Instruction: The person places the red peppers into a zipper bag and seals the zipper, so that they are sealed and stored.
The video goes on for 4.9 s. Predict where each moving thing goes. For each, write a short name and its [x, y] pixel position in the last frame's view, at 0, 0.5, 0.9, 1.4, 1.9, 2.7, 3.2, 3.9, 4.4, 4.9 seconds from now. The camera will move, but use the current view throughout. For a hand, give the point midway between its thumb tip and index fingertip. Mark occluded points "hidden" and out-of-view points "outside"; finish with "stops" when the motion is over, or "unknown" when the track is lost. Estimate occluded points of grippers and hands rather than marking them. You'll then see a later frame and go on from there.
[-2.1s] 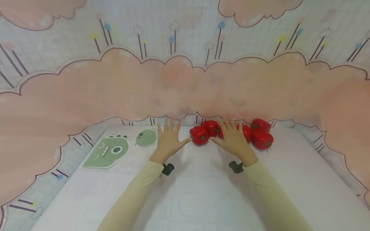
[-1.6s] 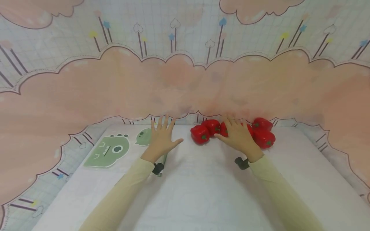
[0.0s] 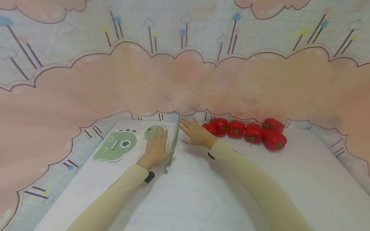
left hand: [166, 141] [167, 142] [166, 143] [166, 145] [165, 144] [160, 136] [160, 138] [165, 134] [159, 133] [159, 134]
right hand: [176, 132] [170, 134] [168, 135] [166, 135] [165, 135] [161, 128] [168, 126] [166, 126] [167, 124] [174, 124]

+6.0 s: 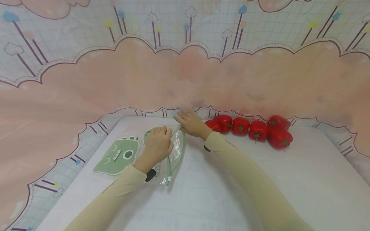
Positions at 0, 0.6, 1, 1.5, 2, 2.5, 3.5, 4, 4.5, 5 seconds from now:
right hand: [173, 123] [177, 123] [193, 121] [219, 121] [245, 120] [264, 122] [281, 129] [285, 131] [281, 135] [279, 138]

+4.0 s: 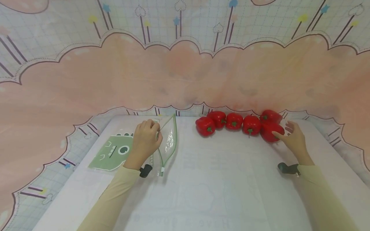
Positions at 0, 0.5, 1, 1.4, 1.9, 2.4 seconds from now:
right hand: [277, 126] [273, 130] [271, 132] [271, 132] [273, 133] [274, 133]

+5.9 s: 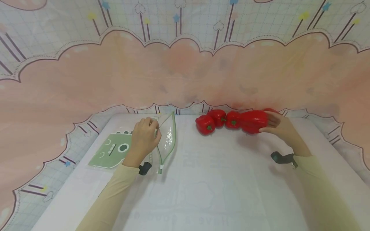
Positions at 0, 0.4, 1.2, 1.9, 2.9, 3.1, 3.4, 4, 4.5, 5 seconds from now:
red bell pepper: [254, 121] [239, 119] [216, 117] [194, 121] [177, 129] [174, 130] [171, 131] [168, 133] [169, 135] [170, 139]
right hand: [255, 118] [243, 117] [218, 115] [196, 118] [180, 126] [177, 126] [173, 128] [170, 129] [171, 131] [171, 135]

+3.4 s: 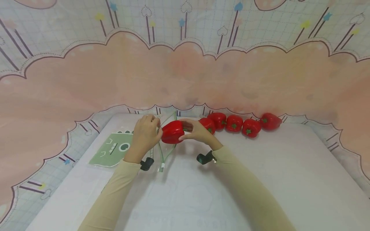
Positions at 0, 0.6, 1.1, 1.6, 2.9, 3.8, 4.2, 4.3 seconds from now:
red bell pepper: [173, 132] [170, 134] [171, 135] [171, 140] [168, 145] stops
right hand: [175, 129] [172, 130] [172, 132] [173, 136] [182, 136] [221, 124] [236, 121] [243, 120]

